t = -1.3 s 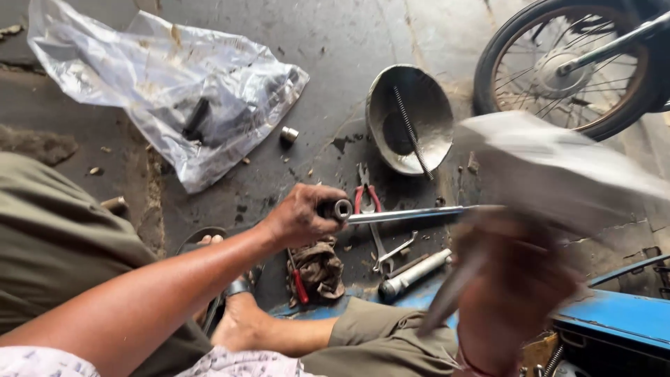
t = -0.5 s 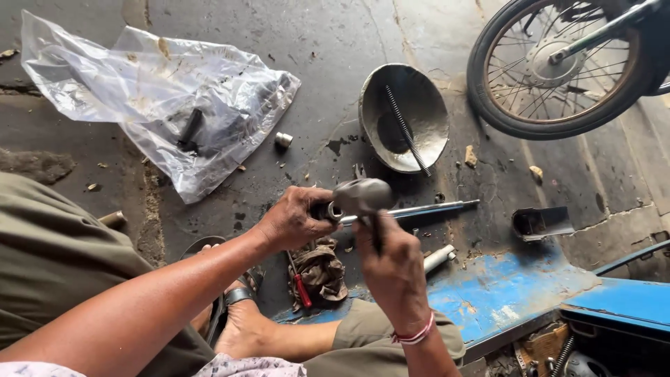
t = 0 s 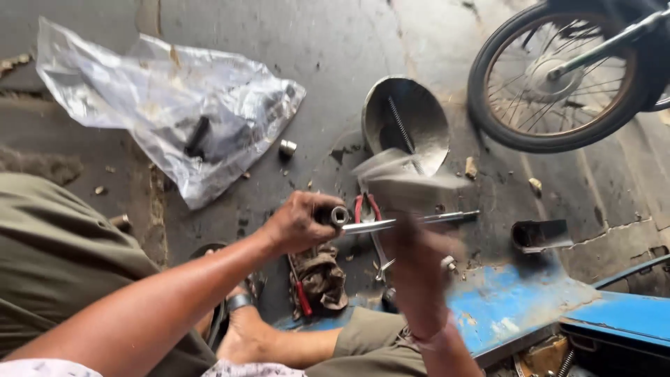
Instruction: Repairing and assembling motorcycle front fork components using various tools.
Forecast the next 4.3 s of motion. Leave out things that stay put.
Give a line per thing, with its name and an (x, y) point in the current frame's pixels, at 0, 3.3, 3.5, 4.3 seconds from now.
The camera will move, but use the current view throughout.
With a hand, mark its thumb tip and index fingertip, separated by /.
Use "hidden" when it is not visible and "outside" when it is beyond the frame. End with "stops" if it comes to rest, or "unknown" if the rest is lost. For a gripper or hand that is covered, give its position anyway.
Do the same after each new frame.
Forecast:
steel hammer: (406, 207) outside outside hidden
grey fork outer tube: (325, 216) hidden (328, 245) (313, 255)
steel socket: (339, 216) outside hidden hidden
wire retaining clip: hidden hidden (484, 343) (319, 246)
right hand: (389, 230)/(397, 215) (526, 366)/(529, 365) (488, 328)/(487, 326) (337, 243)/(337, 237)

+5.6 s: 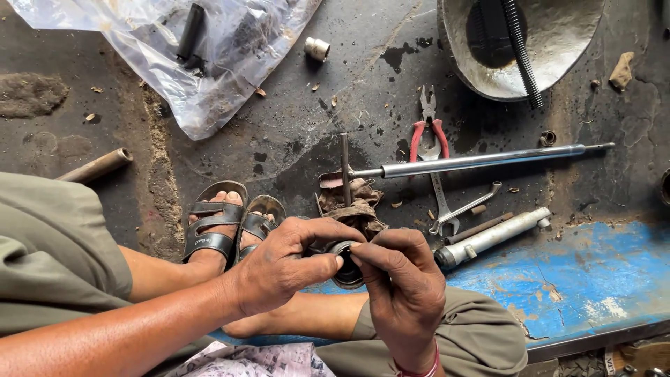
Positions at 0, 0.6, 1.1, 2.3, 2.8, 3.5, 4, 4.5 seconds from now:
grey fork outer tube: (345, 263) (341, 264) (339, 267) (332, 272) (334, 266) (337, 260) stops
left hand: (335, 267)/(357, 244) (336, 265)/(352, 247) (330, 265)/(352, 249) (338, 256)/(352, 255) (341, 252)/(354, 247) (330, 251)/(341, 233) (337, 251)/(350, 236) (340, 250)/(355, 241)
right hand: (355, 257)/(359, 244) (340, 282)/(347, 249) (336, 293)/(342, 258) (350, 270)/(355, 258) (350, 258)/(357, 249) (352, 254)/(362, 249) stops

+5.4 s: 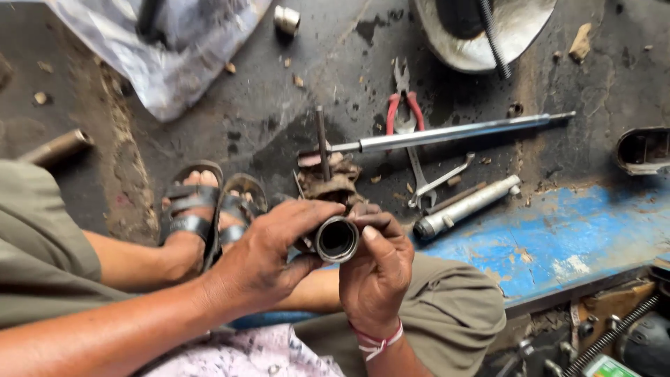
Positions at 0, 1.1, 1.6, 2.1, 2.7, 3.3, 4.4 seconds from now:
grey fork outer tube: (335, 237) (326, 235) (327, 241) (322, 219) (310, 222) (313, 218) (338, 229)
left hand: (325, 261)/(338, 205) (320, 282)/(353, 241) (325, 286)/(355, 241) (330, 259)/(334, 205) (327, 262)/(341, 217) (332, 257)/(341, 211) (352, 267)/(331, 191)
right hand: (374, 232)/(364, 220) (326, 283)/(350, 250) (332, 278)/(357, 244) (360, 231)/(348, 208) (354, 241)/(350, 225) (349, 235)/(349, 219) (352, 202)/(342, 203)

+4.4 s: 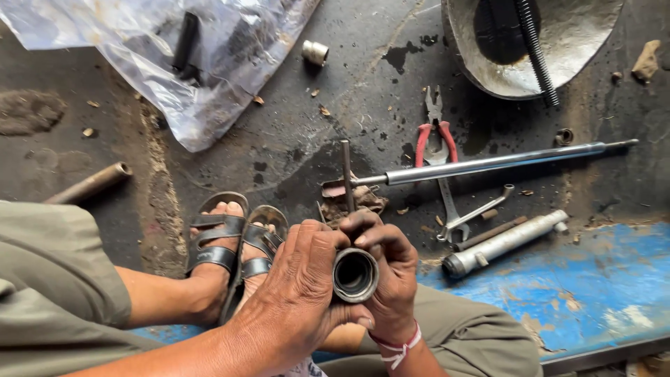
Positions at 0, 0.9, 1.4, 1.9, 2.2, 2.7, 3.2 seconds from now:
grey fork outer tube: (354, 275) hidden hidden (260, 201) (281, 195) hidden hidden
black rubber dust seal: hidden hidden (623, 364) outside outside outside (403, 370)
right hand: (370, 245)/(360, 245) (452, 224)/(451, 210) (610, 365)/(629, 371) outside outside outside outside

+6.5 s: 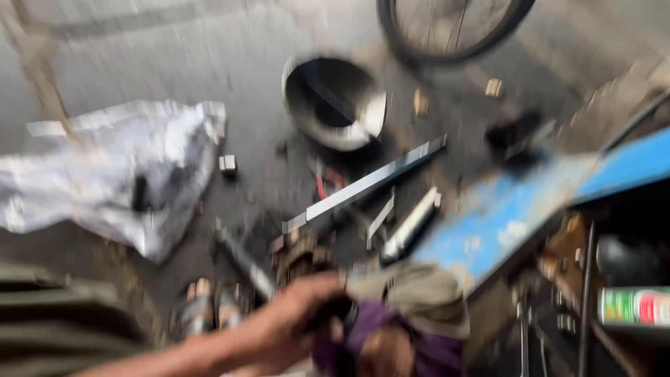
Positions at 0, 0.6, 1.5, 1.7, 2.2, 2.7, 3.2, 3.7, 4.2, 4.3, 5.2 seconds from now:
grey fork outer tube: (246, 267) (246, 267) (246, 267) (246, 267) (253, 232) (228, 198) (186, 216) (197, 213) (199, 204) (203, 208) (166, 208)
black rubber dust seal: (335, 311) (347, 303) (363, 291) (401, 265) (395, 257) (379, 246) (258, 211) (271, 211) (295, 204) (297, 209) (318, 191)
purple cloth: (379, 337) (399, 343) (469, 348) stops
left hand: (337, 324)/(352, 305) (354, 330)/(379, 302) (329, 266)/(330, 257) (285, 261)/(300, 242) (291, 244)/(292, 233) (275, 201)/(265, 177) (281, 228)/(270, 203) (286, 235)/(279, 208) (286, 233)/(282, 204) (287, 234)/(283, 205) (283, 226)/(298, 226)
right hand: (361, 338)/(384, 347) (390, 302)/(377, 287) (340, 309)/(359, 271) (384, 274)/(397, 251) (386, 260)/(393, 245) (374, 254)/(384, 233) (257, 228)/(262, 194) (265, 226)/(272, 193) (292, 201)/(296, 162) (272, 195)/(277, 161) (306, 200)/(315, 180)

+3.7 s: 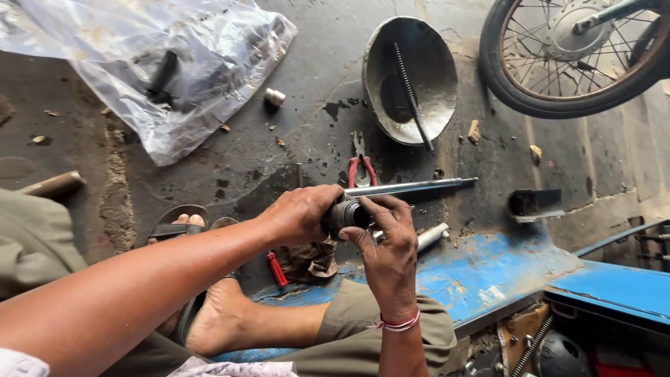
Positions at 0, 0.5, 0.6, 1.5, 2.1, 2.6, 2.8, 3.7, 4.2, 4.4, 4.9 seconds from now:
grey fork outer tube: (333, 218) (339, 208) (342, 215) (366, 238) (405, 226) (384, 225) (374, 231) (365, 210) (412, 215) (491, 261) outside
black rubber dust seal: (354, 215) (357, 204) (358, 210) (409, 215) (406, 233) (414, 221) (415, 219) (390, 154) (376, 120) (444, 155) outside
left hand: (334, 233)/(337, 200) (335, 230)/(343, 197) (334, 232)/(342, 197) (349, 231)/(356, 232) (344, 223)/(345, 224) (357, 236)/(359, 214) (358, 240)/(364, 201) (349, 159)/(345, 142) (358, 166)/(373, 133) (405, 194)/(435, 159) (485, 324)/(525, 342)
right hand: (340, 228)/(363, 195) (380, 214)/(398, 171) (360, 196)/(374, 156) (410, 230)/(415, 203) (421, 244)/(411, 219) (424, 224)/(414, 208) (424, 218)/(417, 204) outside outside outside (528, 272)/(486, 236)

